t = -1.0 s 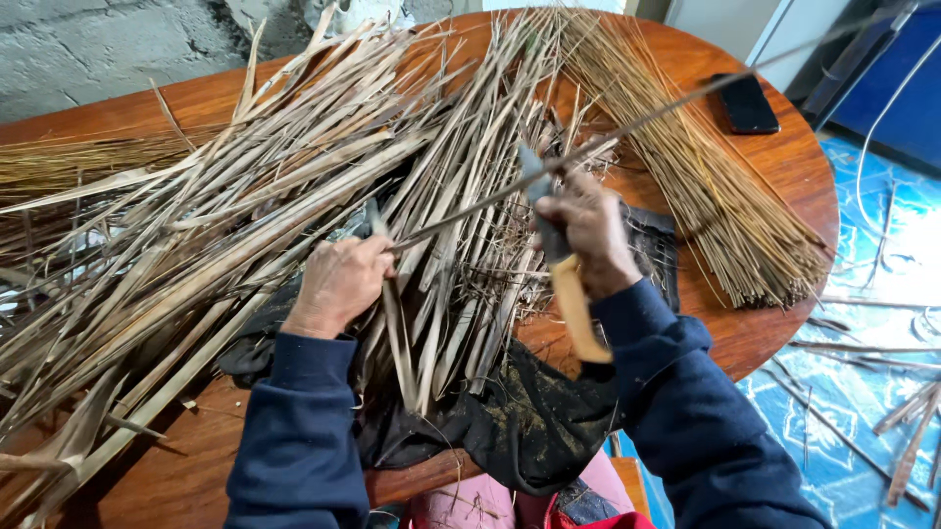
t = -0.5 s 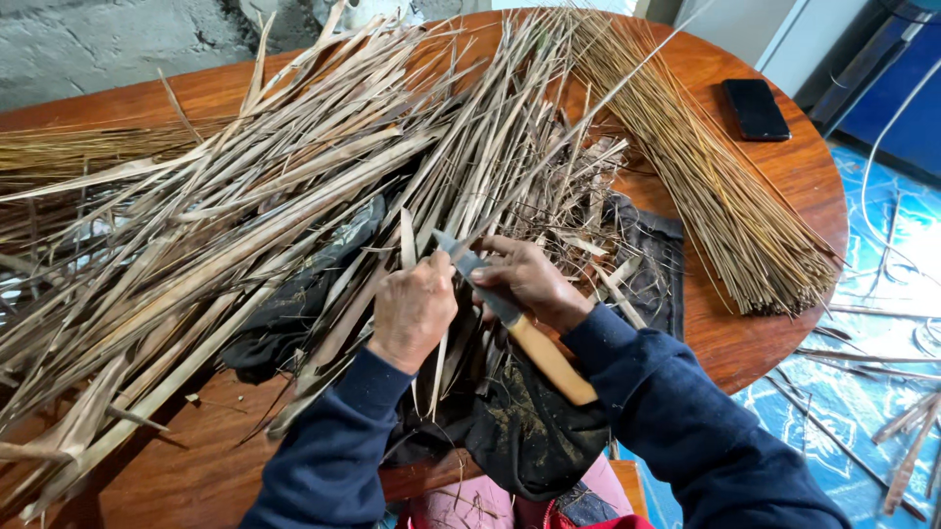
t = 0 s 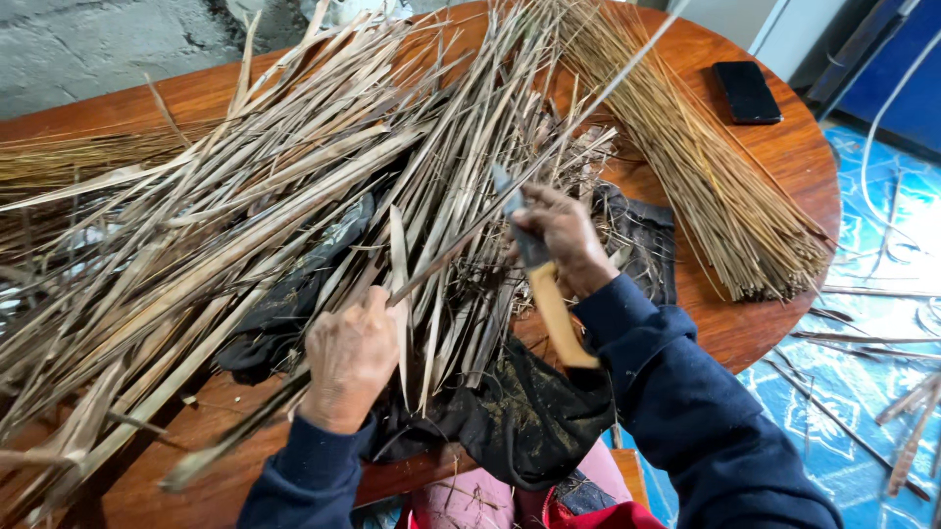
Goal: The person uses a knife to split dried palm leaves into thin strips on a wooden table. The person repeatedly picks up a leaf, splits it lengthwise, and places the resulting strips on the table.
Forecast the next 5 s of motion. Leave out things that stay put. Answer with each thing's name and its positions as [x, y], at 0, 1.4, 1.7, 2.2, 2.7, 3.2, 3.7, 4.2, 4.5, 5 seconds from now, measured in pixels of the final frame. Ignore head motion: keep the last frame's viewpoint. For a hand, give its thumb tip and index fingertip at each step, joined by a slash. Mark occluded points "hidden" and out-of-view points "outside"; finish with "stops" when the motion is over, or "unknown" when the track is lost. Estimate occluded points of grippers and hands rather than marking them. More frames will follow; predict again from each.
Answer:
knife with wooden handle: [540, 267] [543, 260] [516, 309] [534, 269] [515, 311] [517, 306] [512, 308] [522, 307] [538, 292] [537, 288]
dried palm leaf: [448, 253] [271, 321] [384, 243] [458, 252] [450, 222] [458, 223] [452, 232] [457, 202] [381, 175] [403, 196]
thin palm midrib strip: hidden hidden hidden hidden hidden hidden hidden [556, 123] [575, 133] [563, 118]
left hand: [391, 315]/[382, 312] [249, 374]/[254, 367] [378, 269]/[376, 267] [425, 293]/[420, 292] [424, 271]/[422, 269] [439, 283]/[433, 272] [441, 304]/[434, 292] [440, 281]/[435, 279] [351, 258]/[365, 254] [365, 286]/[366, 282]
right hand: [520, 215]/[518, 189] [531, 204]/[524, 179] [474, 262]/[456, 247] [522, 208]/[515, 193] [475, 258]/[458, 238] [481, 253]/[471, 238] [481, 252]/[480, 249] [483, 250]/[484, 248] [506, 228]/[511, 226] [499, 228]/[503, 229]

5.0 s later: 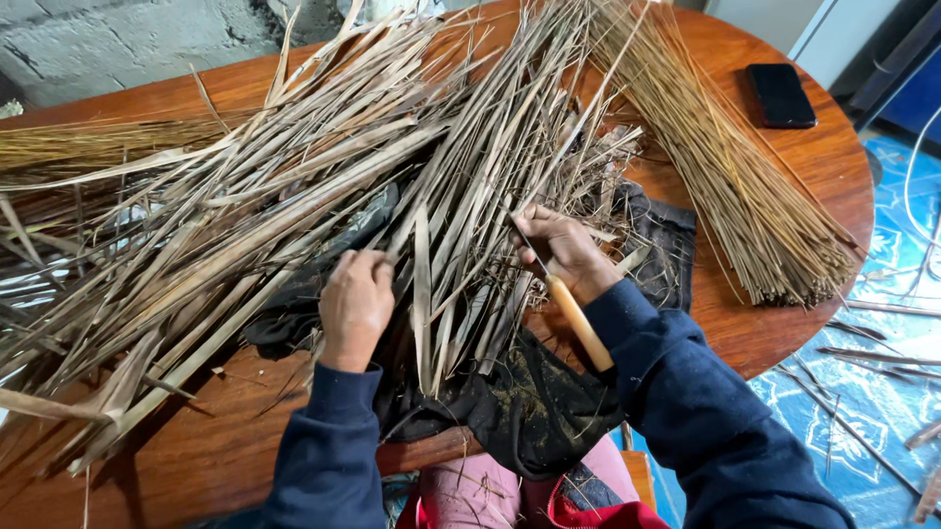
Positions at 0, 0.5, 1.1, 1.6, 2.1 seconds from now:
knife with wooden handle: [551, 279] [546, 277] [527, 309] [529, 316] [534, 303]
thin palm midrib strip: [585, 112] [582, 108] [451, 141] [482, 122] [501, 164]
left hand: [386, 269]/[386, 266] [484, 276]/[484, 276] [463, 251]/[463, 252] [468, 262]/[462, 260] [476, 267]/[472, 271]
right hand: [517, 219]/[521, 219] [518, 217]/[519, 215] [487, 269]/[472, 249] [486, 274]/[458, 244] [492, 257]/[478, 243]

